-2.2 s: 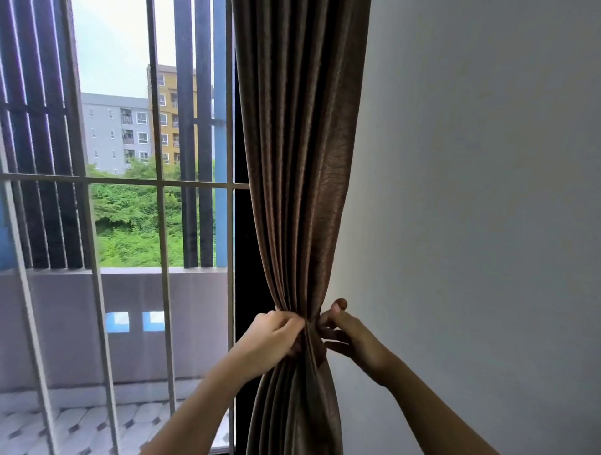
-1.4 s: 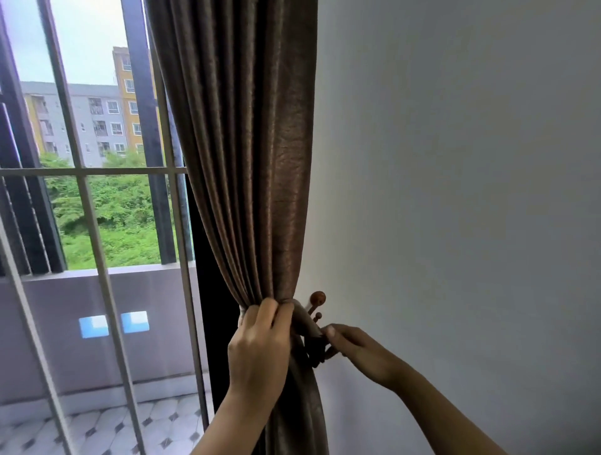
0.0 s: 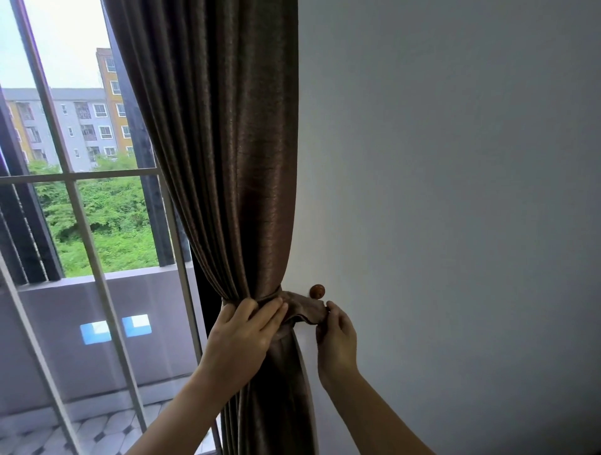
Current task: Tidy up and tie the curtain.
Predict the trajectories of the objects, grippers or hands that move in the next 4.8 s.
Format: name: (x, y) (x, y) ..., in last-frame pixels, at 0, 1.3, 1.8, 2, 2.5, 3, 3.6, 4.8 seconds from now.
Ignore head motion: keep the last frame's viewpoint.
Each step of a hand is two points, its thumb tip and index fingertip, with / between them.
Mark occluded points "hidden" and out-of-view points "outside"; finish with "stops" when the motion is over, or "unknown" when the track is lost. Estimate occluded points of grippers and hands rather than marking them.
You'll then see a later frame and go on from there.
brown pleated curtain: (242, 220) (239, 222) (240, 228) (241, 231) (250, 232) (260, 231) (273, 228) (274, 235)
brown fabric tieback strap: (297, 308) (288, 311) (285, 317) (284, 319) (286, 329) (271, 336) (286, 344) (290, 343)
left hand: (268, 325)/(283, 305) (260, 318)/(275, 306) (260, 320)/(272, 312) (263, 320)/(274, 312) (265, 328)/(263, 311) (243, 326)/(247, 304) (269, 336)/(271, 324) (249, 408)/(265, 381)
right hand: (328, 313)/(322, 303) (315, 316)/(314, 302) (317, 323)/(307, 310) (308, 324)/(304, 312) (313, 313)/(313, 309) (291, 324)/(284, 305) (285, 332)/(292, 306) (300, 399)/(298, 390)

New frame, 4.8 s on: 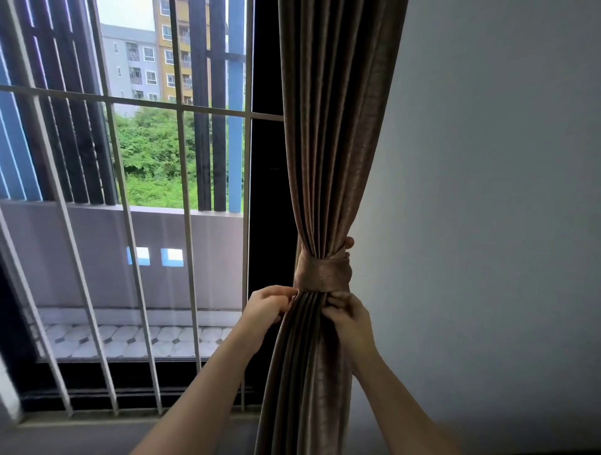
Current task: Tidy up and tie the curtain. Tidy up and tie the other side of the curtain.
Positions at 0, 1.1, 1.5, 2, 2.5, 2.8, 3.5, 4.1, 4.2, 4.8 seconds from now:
left hand: (285, 308)/(299, 294) (197, 263)/(193, 250) (34, 210)/(24, 198) outside unknown
right hand: (325, 309)/(325, 302) (211, 274)/(222, 256) (54, 223)/(75, 204) outside outside unknown

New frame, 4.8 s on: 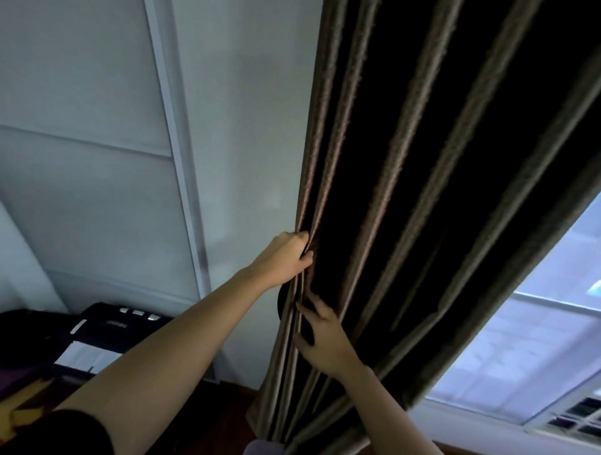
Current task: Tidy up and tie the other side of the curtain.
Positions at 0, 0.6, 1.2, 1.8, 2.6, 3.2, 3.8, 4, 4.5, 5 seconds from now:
brown pleated curtain: (399, 216) (394, 217) (425, 240) (415, 230) (411, 227) (421, 227) (408, 224) (412, 228) stops
left hand: (312, 250)/(300, 251) (307, 248)/(303, 253) (335, 266)/(334, 272) (329, 259)/(327, 246) (328, 258)/(320, 267) (338, 263)/(328, 269) (338, 260)/(327, 271) (347, 262)/(337, 273) (355, 267)/(344, 277) (368, 269)/(352, 277)
right hand: (294, 332)/(299, 296) (315, 323)/(319, 283) (308, 347)/(317, 302) (345, 308)/(363, 284) (331, 301)/(331, 284) (383, 297)/(419, 292) (349, 313)/(348, 276) (350, 314)/(356, 272) (335, 330)/(344, 279) (332, 335)/(340, 285)

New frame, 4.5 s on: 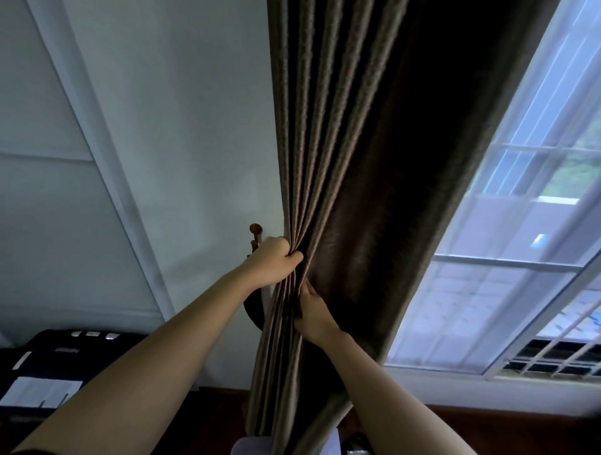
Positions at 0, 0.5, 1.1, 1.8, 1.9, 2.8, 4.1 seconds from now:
brown pleated curtain: (357, 206) (358, 209) (336, 210) (327, 206) (321, 204) (306, 195) (326, 198)
left hand: (299, 254)/(287, 265) (312, 253)/(297, 264) (308, 256)/(296, 264) (330, 259)/(305, 263) (316, 254)/(301, 261) (272, 251)/(277, 240) (298, 251)/(295, 262)
right hand: (291, 319)/(296, 267) (287, 325)/(291, 274) (360, 281)/(357, 245) (302, 320)/(300, 267) (307, 313)/(299, 270) (314, 244)/(316, 240) (356, 252)/(354, 245)

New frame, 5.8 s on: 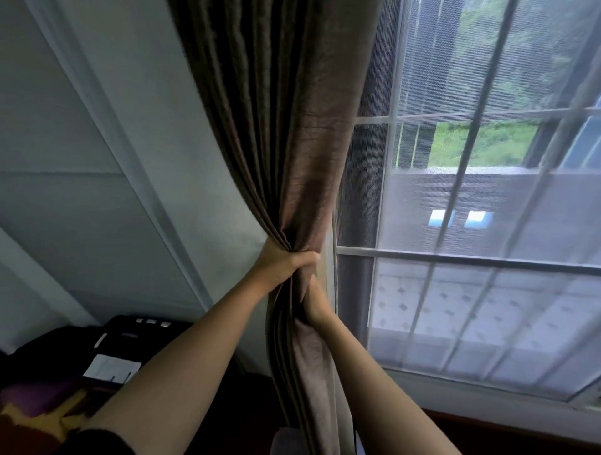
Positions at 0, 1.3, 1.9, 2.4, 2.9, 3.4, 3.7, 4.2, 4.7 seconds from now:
brown pleated curtain: (293, 197) (260, 193) (347, 182) (354, 182) (354, 180) (354, 182) (354, 182) (349, 199) (341, 197)
brown fabric tieback strap: hidden (338, 294) (369, 274) (341, 273) (331, 272) (324, 274) (328, 276) (329, 286) (347, 308)
left hand: (317, 259)/(305, 238) (290, 233)/(285, 213) (363, 225)/(356, 215) (372, 227)/(356, 214) (370, 232)/(358, 222) (371, 233)/(360, 221) (377, 236)/(362, 223) (310, 307)/(309, 284) (330, 296)/(336, 295)
right hand: (295, 266)/(284, 267) (342, 292)/(354, 295) (371, 280)/(386, 282) (332, 281)/(331, 275) (316, 270)/(349, 259) (313, 272)/(342, 256) (327, 271)/(344, 269) (332, 289)/(350, 278) (308, 264)/(339, 235)

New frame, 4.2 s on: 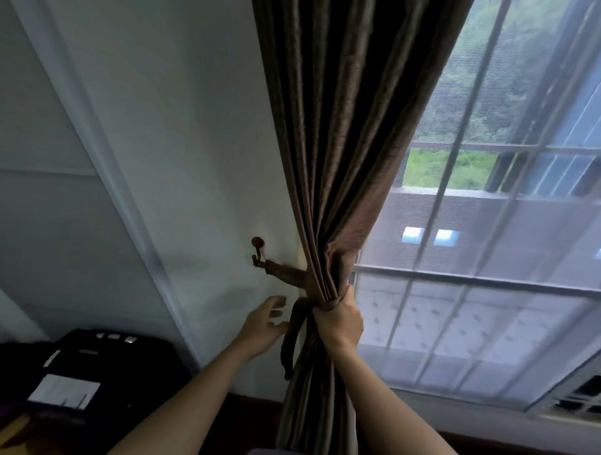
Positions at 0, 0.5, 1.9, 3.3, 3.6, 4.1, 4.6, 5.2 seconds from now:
brown pleated curtain: (336, 216) (326, 216) (333, 234) (330, 233) (330, 233) (330, 233) (330, 233) (324, 239)
brown fabric tieback strap: (312, 300) (327, 323) (328, 323) (330, 324) (324, 324) (324, 325) (322, 317) (337, 320)
left hand: (294, 322)/(292, 298) (313, 311)/(319, 310) (311, 295)/(317, 301) (312, 302)/(317, 304) (315, 291)/(321, 294) (302, 291)/(308, 291) (301, 284)/(306, 285) (334, 316)/(327, 308)
right hand: (317, 304)/(334, 293) (296, 279)/(326, 251) (324, 287)/(341, 262) (342, 305)/(343, 302) (334, 308)/(329, 304) (337, 299)/(340, 286) (344, 297)/(345, 294) (355, 306)/(356, 301)

